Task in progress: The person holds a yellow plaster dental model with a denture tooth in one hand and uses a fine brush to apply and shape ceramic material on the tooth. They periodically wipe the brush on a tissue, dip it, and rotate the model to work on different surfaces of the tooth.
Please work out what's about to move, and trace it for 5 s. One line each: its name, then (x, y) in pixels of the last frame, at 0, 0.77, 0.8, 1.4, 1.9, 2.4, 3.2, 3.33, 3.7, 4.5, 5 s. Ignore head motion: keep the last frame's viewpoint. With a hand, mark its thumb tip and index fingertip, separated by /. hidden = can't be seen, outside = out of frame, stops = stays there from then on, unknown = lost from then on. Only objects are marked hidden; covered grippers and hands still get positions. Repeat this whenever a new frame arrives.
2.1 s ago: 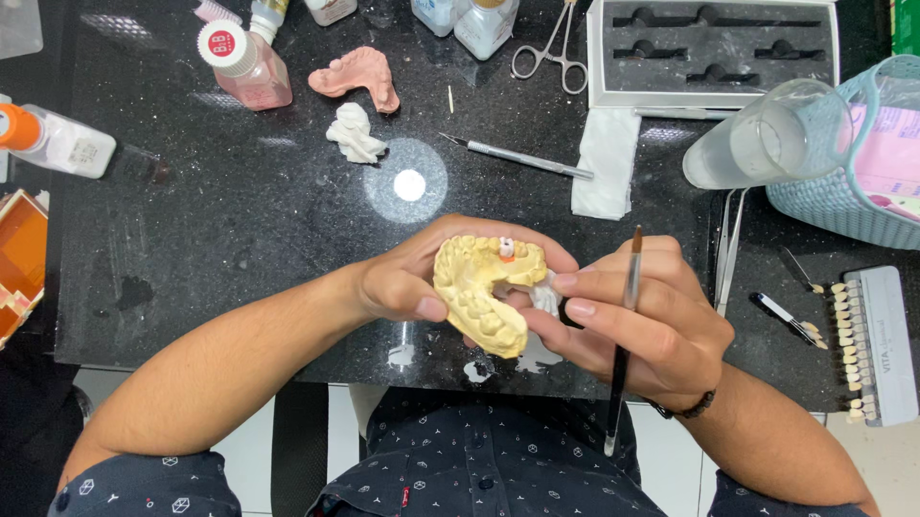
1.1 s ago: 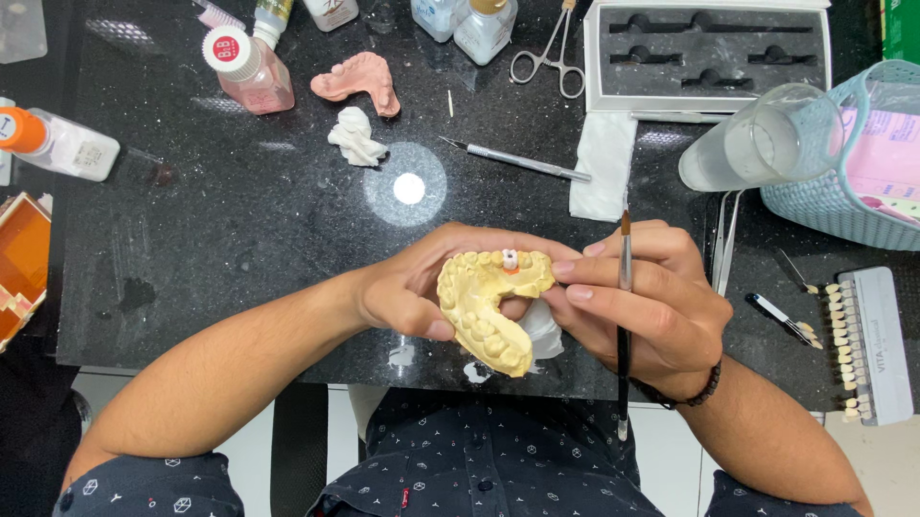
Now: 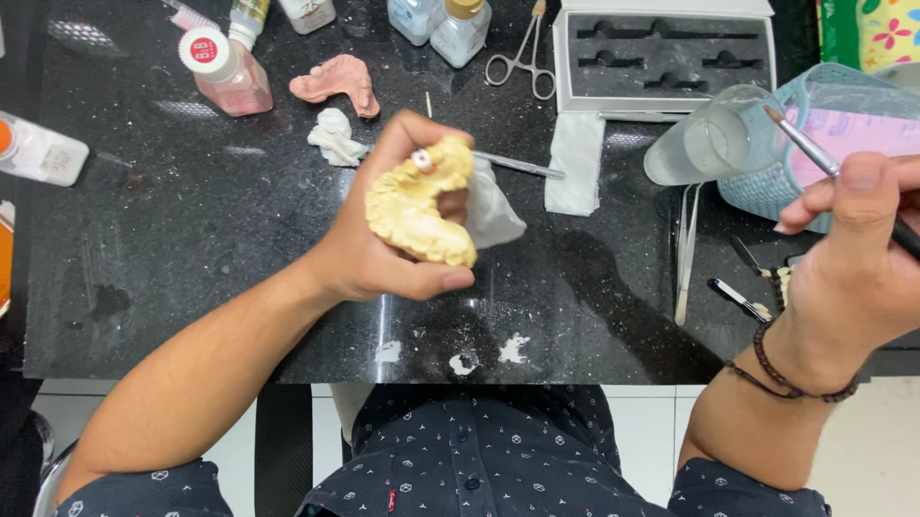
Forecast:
yellow plaster dental model: (415, 210) (361, 145) (364, 145) (374, 149) (377, 151) (394, 177) (450, 255) stops
fine black-handled brush: (880, 213) (604, 179) (603, 179) (600, 180) (600, 179) (648, 221) (555, 313) (551, 313) (551, 315) (551, 316) (560, 316)
crumpled white tissue: (492, 208) (414, 128) (414, 129) (421, 136) (424, 138) (435, 171) hidden hidden hidden hidden hidden
left hand: (470, 276)/(457, 158) (434, 191)/(365, 92) (435, 193)/(368, 93) (444, 200)/(384, 95) (445, 202)/(387, 99) (450, 236)/(421, 119) (487, 309)/(476, 228) stops
right hand: (855, 181)/(835, 190) (515, 205)/(517, 205) (514, 206)/(517, 207) (511, 205)/(511, 206) (510, 205)/(512, 204) (559, 197)/(567, 194) (494, 273)/(518, 253) (492, 275)/(513, 253) (491, 279)/(512, 256) (490, 284)/(513, 256) (505, 279)/(531, 259)

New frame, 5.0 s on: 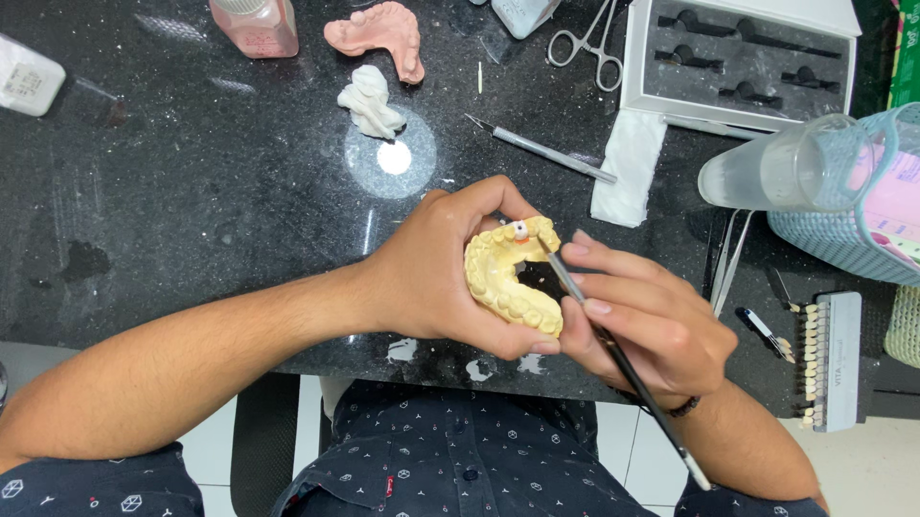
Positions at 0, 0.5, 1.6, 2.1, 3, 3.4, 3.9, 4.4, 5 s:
yellow plaster dental model: (505, 276) (518, 267) (520, 266) (518, 265) (425, 145) (435, 152) (471, 206) (499, 262) (502, 266)
fine black-handled brush: (621, 359) (697, 374) (680, 381) (713, 377) (848, 340) (707, 299) (820, 386) (672, 381) (671, 384)
crumpled white tissue: hidden (480, 192) (479, 192) (478, 193) (467, 136) (470, 143) (496, 194) (429, 182) (434, 184)
left hand: (536, 347)/(533, 241) (517, 312)/(571, 203) (515, 316)/(566, 202) (517, 311)/(563, 198) (494, 193)/(437, 59) (503, 200)/(449, 69) (526, 254)/(491, 128) (526, 300)/(529, 192) (528, 306)/(533, 199)
right hand: (557, 305)/(597, 292) (604, 308)/(639, 302) (593, 294)/(627, 299) (649, 302)/(681, 303) (813, 250)/(819, 252) (650, 249)/(654, 240) (700, 276)/(736, 271) (562, 294)/(596, 290) (557, 292)/(594, 297)

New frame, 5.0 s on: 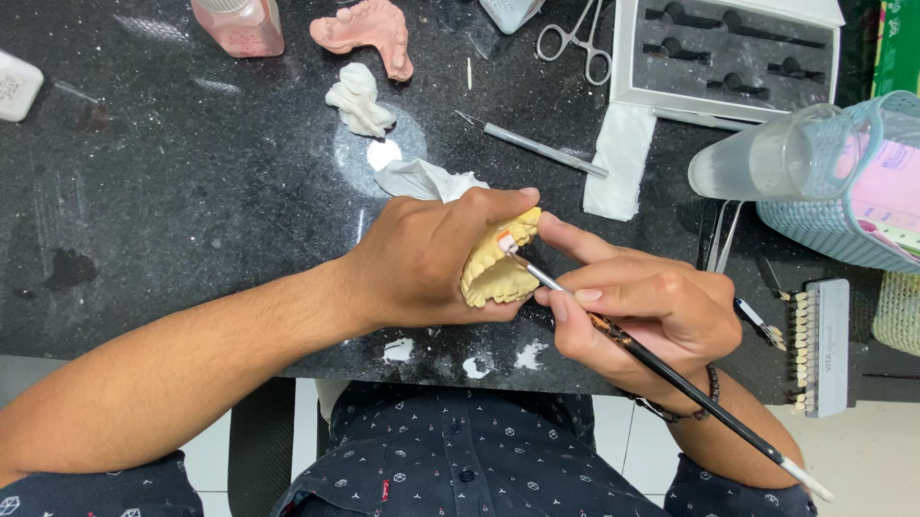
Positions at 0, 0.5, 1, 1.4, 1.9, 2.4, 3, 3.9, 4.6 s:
yellow plaster dental model: (497, 261) (498, 262) (490, 285) stops
fine black-handled brush: (668, 373) (665, 374) (716, 367) (716, 341) (713, 340) (710, 339) (708, 344) stops
left hand: (524, 301)/(527, 193) (522, 303)/(526, 193) (506, 349)/(545, 231) (497, 355)/(539, 250) stops
right hand: (553, 285)/(590, 290) (555, 284)/(592, 288) (592, 288)/(629, 284) (596, 275)/(622, 282) (589, 269)/(614, 280) (589, 271)/(615, 282) (583, 273)/(614, 286) stops

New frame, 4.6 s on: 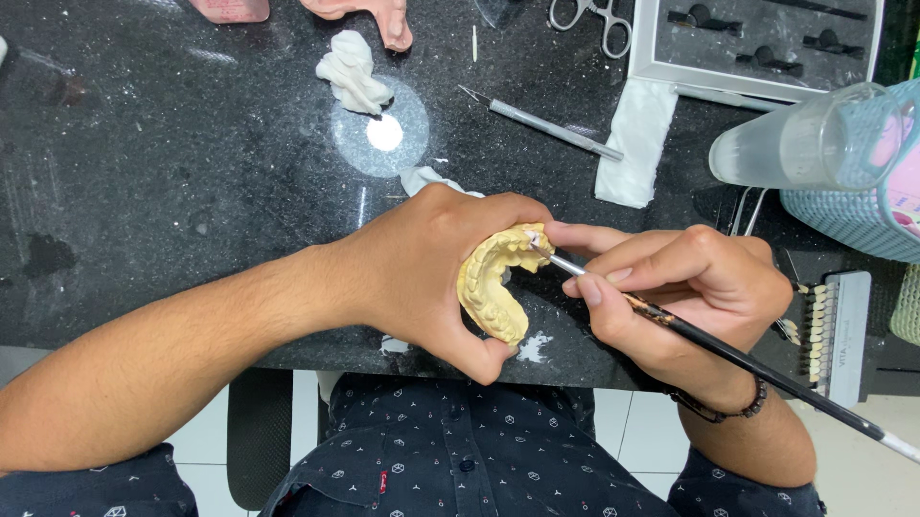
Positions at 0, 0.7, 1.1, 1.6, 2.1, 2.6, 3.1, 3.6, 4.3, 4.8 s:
yellow plaster dental model: (492, 280) (491, 282) (493, 259) (498, 287) (498, 293) (497, 293) (497, 293) (498, 295) (506, 305) (508, 304)
fine black-handled brush: (727, 352) (727, 348) (765, 317) (734, 293) (727, 293) (725, 292) (724, 293) (723, 295) (731, 372) (677, 396)
crumpled white tissue: (430, 180) (429, 180) (443, 207) (461, 243) (464, 251) (464, 251) (464, 252) (465, 253) (456, 204) (454, 203)
left hand: (499, 350)/(546, 241) (498, 352)/(546, 244) (520, 345)/(534, 252) (519, 367)/(538, 254) (518, 371)/(530, 263) (518, 373)/(531, 263) (518, 373)/(531, 263) (518, 373)/(529, 266) (528, 363)/(559, 243) (523, 356)/(559, 236)
right hand: (593, 268)/(624, 281) (600, 266)/(635, 277) (670, 229)/(711, 222) (630, 246)/(654, 246) (620, 248)/(651, 258) (613, 247)/(642, 263) (617, 249)/(648, 259) (611, 248)/(641, 264) (619, 307)/(660, 296) (590, 329)/(628, 316)

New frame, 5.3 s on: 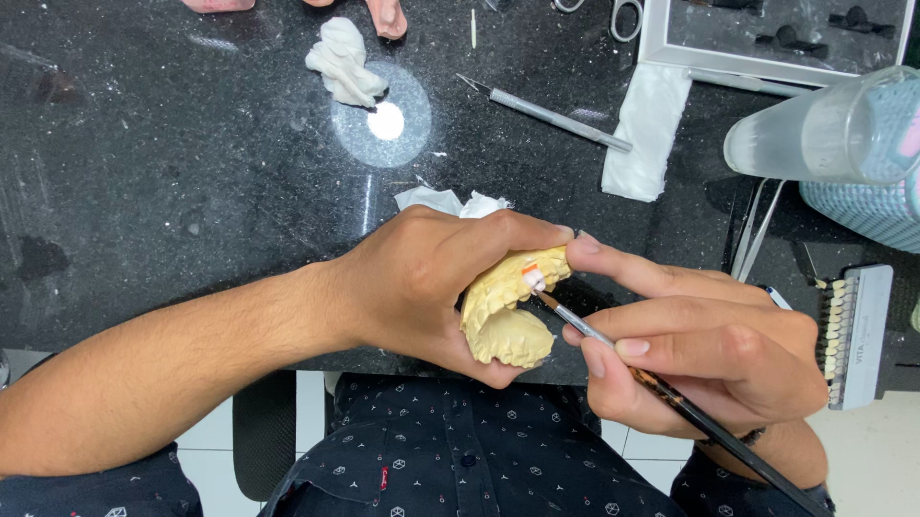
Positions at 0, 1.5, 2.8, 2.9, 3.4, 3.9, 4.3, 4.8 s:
yellow plaster dental model: (509, 306) (509, 305) (494, 316) (491, 328) (482, 257) (372, 133) (387, 125) (419, 124)
fine black-handled brush: (687, 409) (705, 404) (746, 327) (765, 318) outside outside (737, 256) (854, 300)
crumpled white tissue: (451, 201) (451, 201) (460, 269) (461, 273) (512, 252) (434, 95) (441, 94) (444, 108)
left hand: (525, 360)/(561, 241) (525, 360)/(562, 239) (509, 408)/(521, 292) (503, 417)/(518, 303) (529, 339)/(526, 182) (486, 196)/(344, 43) (490, 183)/(366, 56) (512, 192)/(430, 39)
right hand: (589, 326)/(633, 324) (598, 325)/(641, 321) (642, 269)/(673, 268) (663, 259)/(689, 251) outside (896, 216)/(899, 215) (668, 216)/(680, 208) (773, 221)/(775, 234)

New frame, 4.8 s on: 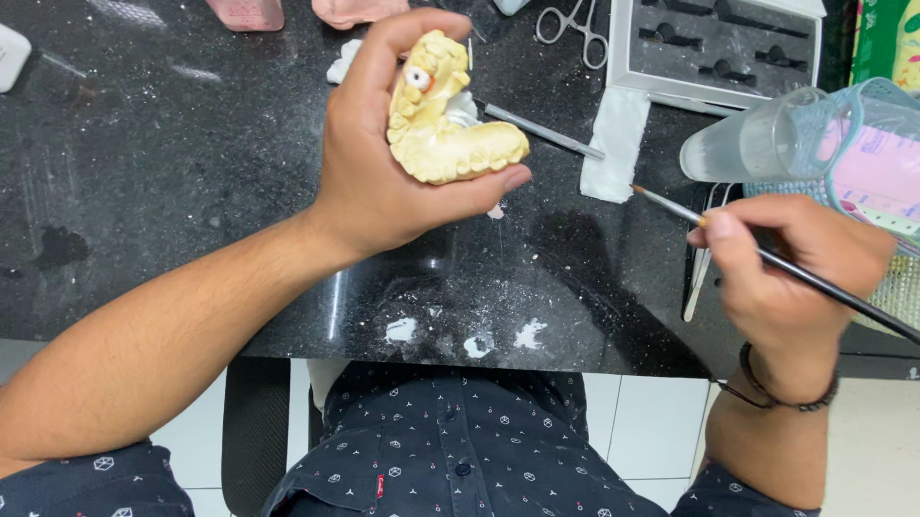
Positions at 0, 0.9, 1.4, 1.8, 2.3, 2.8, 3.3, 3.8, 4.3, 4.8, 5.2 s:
yellow plaster dental model: (441, 121) (491, 241) (491, 245) stops
fine black-handled brush: (783, 266) (605, 340) stops
crumpled white tissue: (461, 108) (436, 163) stops
left hand: (513, 179)/(455, 53) (544, 286)/(513, 168) (542, 292)/(513, 178) stops
right hand: (719, 206)/(722, 219) (523, 296)/(554, 272) (517, 304)/(549, 270) (518, 303)/(551, 269) (522, 305)/(556, 271) stops

